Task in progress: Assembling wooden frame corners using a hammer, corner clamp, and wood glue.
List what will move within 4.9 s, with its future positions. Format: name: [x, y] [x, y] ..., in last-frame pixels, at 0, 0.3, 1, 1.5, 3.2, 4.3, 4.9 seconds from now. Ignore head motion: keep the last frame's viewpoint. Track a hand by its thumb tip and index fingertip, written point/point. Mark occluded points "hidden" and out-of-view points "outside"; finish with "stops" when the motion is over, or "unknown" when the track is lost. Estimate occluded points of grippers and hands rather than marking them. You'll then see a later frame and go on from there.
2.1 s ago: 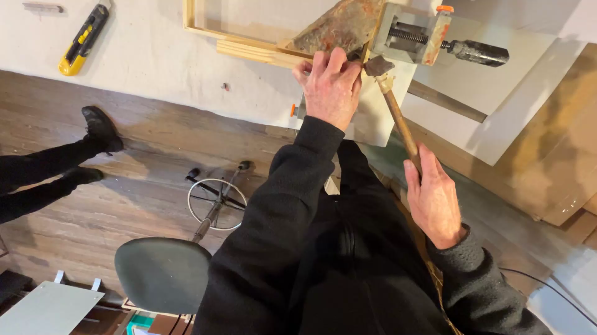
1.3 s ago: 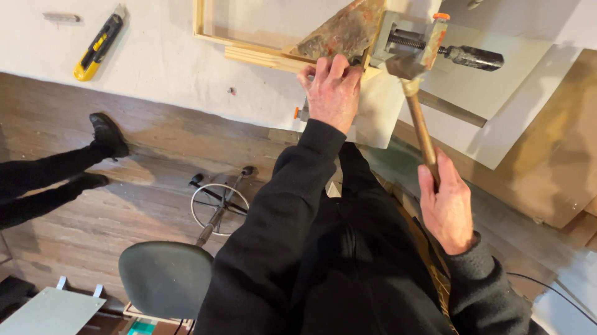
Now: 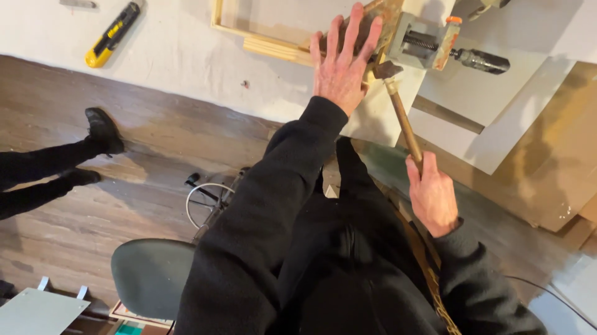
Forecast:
wooden-handled hammer: [401, 115] [414, 109] [399, 113] [436, 105] hidden hidden hidden
left hand: [359, 81]/[377, 19] [359, 85]/[374, 18] [359, 84]/[375, 20] [357, 83]/[373, 25] [349, 150]/[347, 142] [323, 167]/[310, 161] [321, 173]/[308, 170]
right hand: [414, 163]/[424, 162] [414, 160]/[424, 160] [416, 156]/[422, 153] [441, 160]/[444, 153] unknown

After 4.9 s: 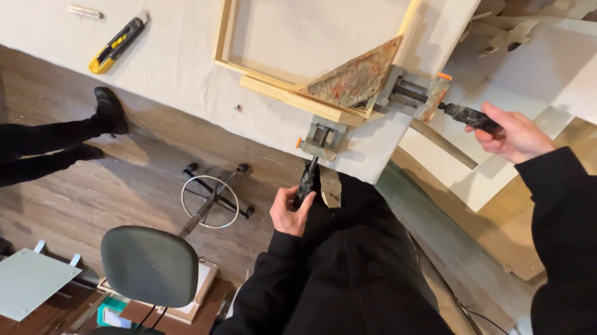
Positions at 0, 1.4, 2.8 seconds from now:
rectangular wooden frame: [312, 37] [312, 37] [256, 109]
paint-stained triangular block: [358, 80] [349, 34] [320, 24]
left hand: [311, 195]/[299, 190] [340, 75]/[334, 19] [61, 57]/[41, 8]
right hand: [494, 111]/[469, 130] [447, 52]/[458, 32] [314, 218]/[326, 197]

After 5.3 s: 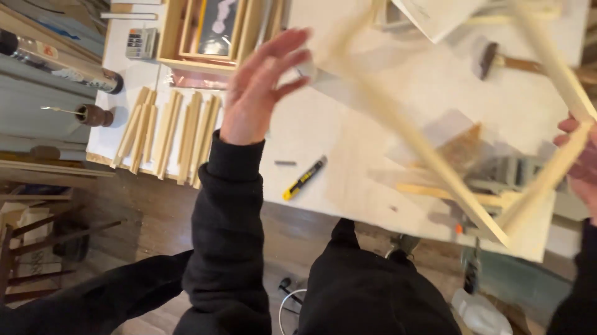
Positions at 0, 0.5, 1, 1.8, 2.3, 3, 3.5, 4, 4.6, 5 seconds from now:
rectangular wooden frame: [471, 98] outside [334, 9] [329, 23] [338, 42] stops
yellow and black utility knife: [305, 178] [305, 178] [305, 178] [305, 178] [305, 178] [386, 183] outside [564, 236] [550, 250] [546, 250]
left hand: [276, 78]/[291, 54] [226, 149]/[234, 168] [256, 176]/[262, 179] [262, 175]/[269, 174] [276, 172]/[270, 181] [327, 178]/[327, 188] [501, 214]/[520, 194] [497, 210]/[514, 193] stops
right hand: [583, 121]/[567, 117] outside [366, 48]/[368, 46] [354, 65]/[359, 62] [343, 139]/[342, 136] [388, 204]/[397, 188] [591, 253]/outside [546, 213]/[557, 203] [533, 221]/[538, 210] [537, 223]/[540, 212]

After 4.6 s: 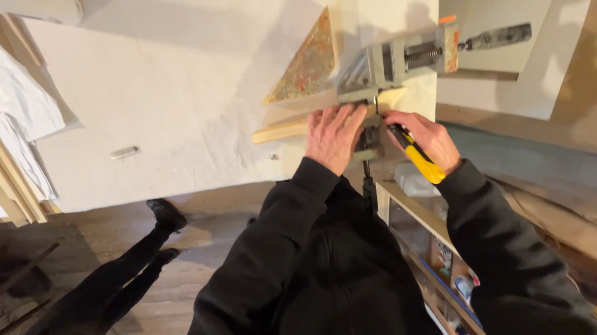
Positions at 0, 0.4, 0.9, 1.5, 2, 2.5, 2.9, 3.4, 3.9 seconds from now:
yellow and black utility knife: [414, 152] [414, 154] [460, 154] [330, 201] [184, 221] [163, 192] [131, 185] stops
small strip of metal staples: [124, 153] [124, 153] [124, 153] [124, 153] [124, 153] [124, 153] [124, 153] [133, 172] [116, 195]
long wooden molding strip: hidden hidden hidden hidden hidden [44, 185] [41, 155] [25, 153] [112, 123]
short wooden molding strip: hidden hidden hidden hidden hidden hidden [56, 157] [38, 164] [121, 129]
long wooden molding strip: hidden hidden hidden hidden hidden [16, 185] [21, 159] outside [81, 128]
short wooden molding strip: hidden hidden hidden hidden hidden hidden [43, 164] [20, 170] [99, 135]
left hand: [358, 128]/[363, 106] [358, 129]/[364, 106] [362, 131]/[365, 109] [277, 221]/[287, 216] [160, 263]/[175, 266] [68, 186]/[30, 181] [67, 179]/[39, 174] [56, 183]/[35, 180] [125, 160]/[105, 142]
right hand: [394, 125]/[393, 112] [399, 125]/[397, 112] [405, 142]/[408, 129] [331, 180]/[326, 177] [222, 206]/[202, 195] [213, 185]/[190, 179] [187, 194]/[177, 184] [136, 181]/[132, 174] [149, 222]/[139, 209]

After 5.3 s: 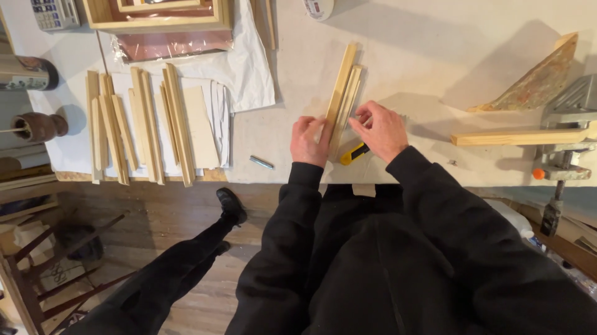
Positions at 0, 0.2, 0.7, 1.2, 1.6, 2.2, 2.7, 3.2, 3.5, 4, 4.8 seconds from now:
long wooden molding strip: [336, 102] [333, 100] [324, 110] [303, 131] [316, 131] [352, 152] [356, 155] [352, 161] [344, 172] [339, 180] [261, 243]
short wooden molding strip: [350, 107] [347, 97] [354, 110] [344, 131] [343, 135] [374, 141] [379, 141] [375, 148] [373, 156] [372, 166] [273, 216]
long wooden molding strip: [340, 100] [337, 99] [321, 128] stops
left hand: [331, 126]/[325, 121] [333, 124]/[323, 113] [320, 123]/[317, 112] [303, 150]/[302, 141] [316, 154]/[309, 139] [346, 171]/[343, 149] [352, 175]/[350, 145] [363, 172]/[347, 136] [375, 168]/[368, 136] [373, 175]/[367, 152] [282, 222]/[266, 207]
right hand: [349, 122]/[358, 117] [337, 109]/[359, 106] [344, 107]/[365, 106] [352, 105]/[348, 87] [355, 116]/[353, 111] [376, 133]/[386, 103] [389, 121]/[393, 101] [383, 125]/[387, 112] [384, 140]/[389, 122] [385, 151]/[393, 132] [332, 51]/[277, 60]

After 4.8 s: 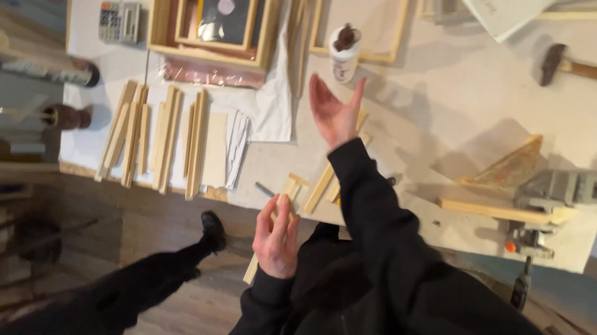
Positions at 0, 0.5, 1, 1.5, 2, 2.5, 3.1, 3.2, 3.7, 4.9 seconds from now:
white glue bottle with brown nozzle: [344, 56] [370, 99] [540, 127] [548, 128] [515, 118] [508, 117] [503, 118] [499, 114] [481, 94] [336, 47]
long wooden molding strip: [272, 228] [253, 249] [291, 203] [302, 203] [306, 205] [305, 206] [306, 206] [304, 206] [301, 213] [285, 207]
short wooden molding strip: [291, 205] [269, 212] [323, 185] [344, 192] [355, 200] [356, 200] [356, 202] [355, 202] [351, 209] [324, 213]
left hand: [295, 214]/[286, 195] [277, 228]/[265, 211] [320, 196]/[318, 174] [337, 206]/[342, 180] [341, 213]/[355, 186] [342, 215]/[356, 185] [343, 217]/[356, 188] [343, 217]/[357, 189] [339, 223]/[349, 195] [313, 230]/[324, 200]
right hand: [370, 77]/[320, 74] [366, 102]/[373, 78] [462, 145]/[503, 108] [566, 138]/[560, 101] [511, 135]/[510, 111] [497, 138]/[506, 113] [492, 138]/[507, 112] [490, 134]/[503, 112] [469, 120]/[500, 93] [394, 198]/[371, 184]

